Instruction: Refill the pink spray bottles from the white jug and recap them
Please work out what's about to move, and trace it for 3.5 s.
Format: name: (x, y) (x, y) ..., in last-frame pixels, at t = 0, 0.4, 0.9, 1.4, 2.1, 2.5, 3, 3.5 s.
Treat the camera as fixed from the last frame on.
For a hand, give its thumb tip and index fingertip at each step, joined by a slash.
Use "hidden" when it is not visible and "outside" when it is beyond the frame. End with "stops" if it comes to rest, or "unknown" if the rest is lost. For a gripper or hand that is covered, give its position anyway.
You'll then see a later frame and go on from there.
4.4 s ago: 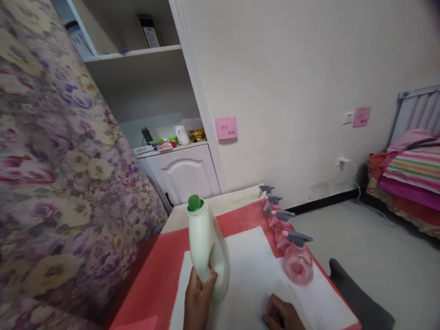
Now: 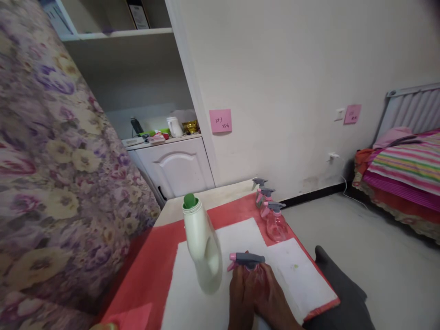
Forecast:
grey and pink spray head: (247, 258) (249, 258) (239, 251) (227, 248) (176, 288) (150, 287) (170, 287) (173, 278)
left hand: (251, 270)/(251, 262) (255, 268)/(249, 264) (248, 260)/(246, 255) (236, 260)/(238, 257) (197, 286)/(193, 265) (162, 290)/(162, 279) (171, 294)/(176, 282) (166, 295)/(175, 280)
right hand: (254, 284)/(257, 263) (254, 281)/(258, 267) (251, 295)/(257, 262) (253, 297)/(258, 264) (252, 295)/(258, 267) (253, 296)/(259, 267) stops

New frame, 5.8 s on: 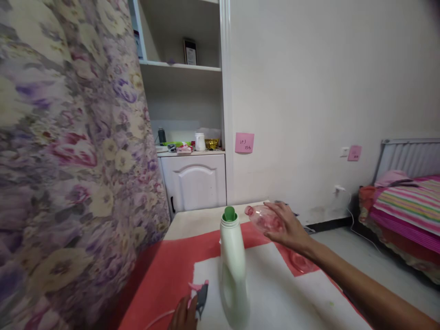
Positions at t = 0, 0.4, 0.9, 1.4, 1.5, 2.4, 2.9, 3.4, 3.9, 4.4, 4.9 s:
pink spray bottle body: (265, 218) (254, 206) (251, 204) (251, 203) (252, 203) (251, 202) (251, 202) (250, 201) (249, 200) (246, 198) (242, 200)
right hand: (270, 231)/(265, 206) (263, 215)/(252, 194) (262, 211)/(247, 192) (262, 209)/(246, 192) (263, 209)/(246, 192) (261, 207)/(245, 191) (262, 206)/(244, 191) (263, 203)/(243, 191) (263, 201)/(241, 190) (259, 197)/(237, 190) (247, 198)/(230, 195)

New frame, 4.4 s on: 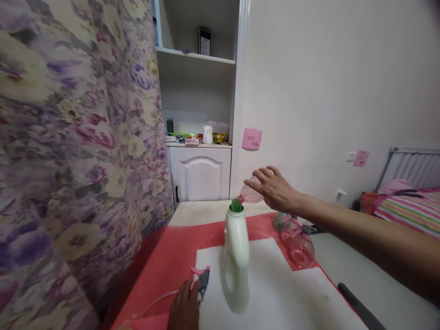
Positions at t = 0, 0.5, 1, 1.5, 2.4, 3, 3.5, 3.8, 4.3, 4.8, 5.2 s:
pink spray bottle body: (254, 191) (250, 191) (246, 196) (246, 199) (280, 302) (281, 302) (282, 305) (280, 304) (283, 305) stops
grey and pink spray head: (203, 280) (203, 280) (203, 280) (203, 280) (203, 276) (193, 258) (234, 257) (264, 257) (275, 266) (278, 275) (280, 273)
left hand: (190, 299)/(197, 283) (191, 300)/(197, 284) (192, 300)/(197, 283) (191, 299)/(197, 283) (191, 290)/(199, 277) (204, 269)/(192, 265) unknown
right hand: (267, 191)/(246, 182) (255, 190)/(239, 186) (251, 197)/(237, 192) (251, 197)/(237, 194) (281, 320)/(281, 281) (286, 325)/(283, 281) (284, 324)/(284, 282) stops

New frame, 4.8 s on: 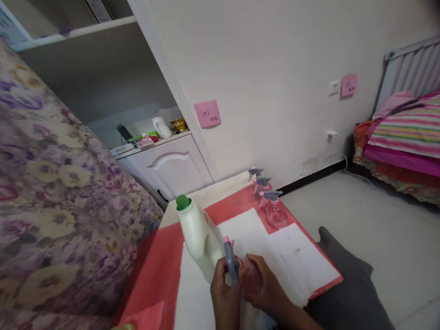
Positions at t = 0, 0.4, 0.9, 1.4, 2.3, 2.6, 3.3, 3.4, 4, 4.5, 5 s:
pink spray bottle body: (250, 278) (249, 278) (252, 280) (244, 289) (242, 290) (241, 288) (246, 283) (246, 283) stops
left hand: (244, 267)/(237, 264) (244, 266)/(238, 262) (245, 263)/(238, 264) (240, 275)/(239, 264) (234, 267)/(237, 263) (233, 265)/(237, 258) (238, 270)/(237, 259) (237, 267)/(237, 260) (236, 270)/(239, 256) stops
right hand: (247, 295)/(249, 258) (248, 295)/(248, 258) (249, 290)/(249, 256) (236, 275)/(231, 265) (236, 269)/(237, 263) (235, 270)/(233, 265) (241, 281)/(236, 261) (241, 282)/(236, 261) (243, 282)/(235, 259) (243, 283)/(234, 257) (241, 280)/(235, 255)

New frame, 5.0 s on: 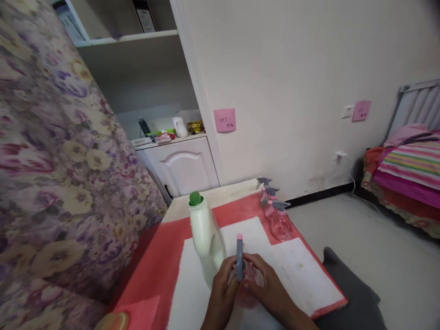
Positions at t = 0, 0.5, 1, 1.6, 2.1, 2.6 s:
left hand: (241, 272)/(243, 258) (240, 271)/(240, 264) (234, 262)/(238, 260) (241, 261)/(241, 266) (243, 261)/(240, 267) (234, 267)/(239, 260)
right hand: (245, 282)/(241, 257) (240, 271)/(235, 263) (242, 272)/(236, 265) (241, 264)/(242, 265) (240, 268)/(241, 268) (248, 294)/(245, 259)

